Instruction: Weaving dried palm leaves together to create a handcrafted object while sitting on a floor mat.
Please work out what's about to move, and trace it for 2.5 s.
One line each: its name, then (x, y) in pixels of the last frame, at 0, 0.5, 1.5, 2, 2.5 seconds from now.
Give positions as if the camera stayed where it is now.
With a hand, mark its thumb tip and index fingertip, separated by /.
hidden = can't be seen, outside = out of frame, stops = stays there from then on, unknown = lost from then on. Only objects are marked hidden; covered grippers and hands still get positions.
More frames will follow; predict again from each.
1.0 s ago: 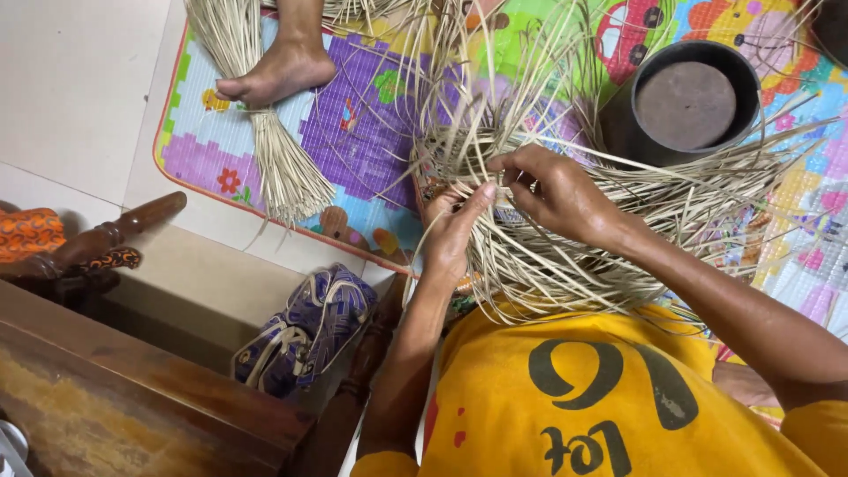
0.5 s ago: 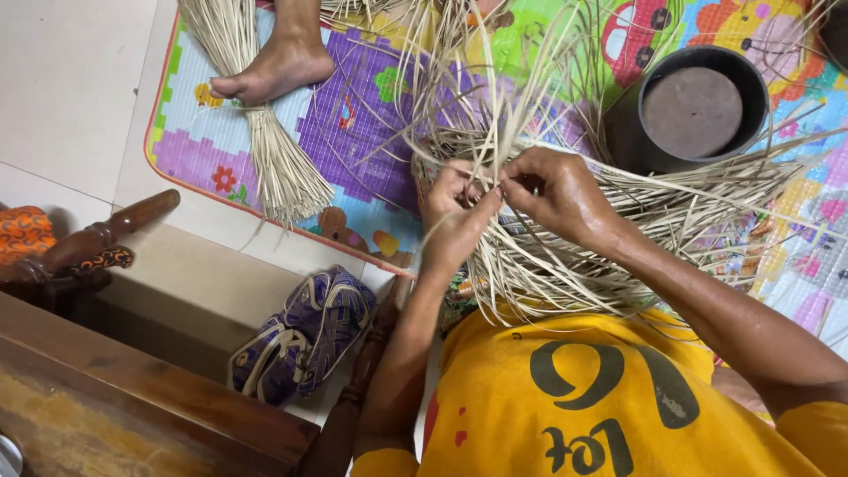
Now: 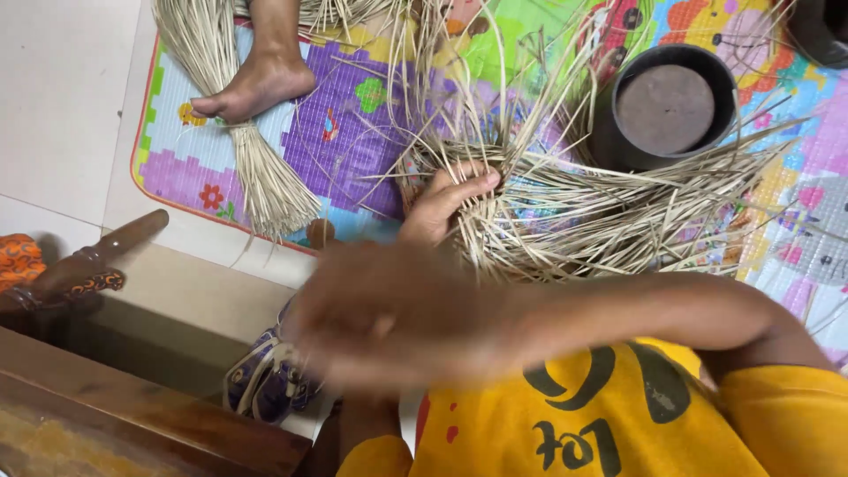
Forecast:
partly woven palm leaf basket: (482, 192) (448, 192) (460, 200) (454, 171) (454, 167)
left hand: (493, 183)/(495, 174) (419, 174)/(436, 170) (438, 203)/(446, 205) (435, 194)/(442, 202) (451, 193)/(454, 184)
right hand: (334, 343)/(342, 345) (463, 215)/(459, 172) (463, 264)/(480, 248) (462, 241)/(473, 245) (451, 191)/(447, 186)

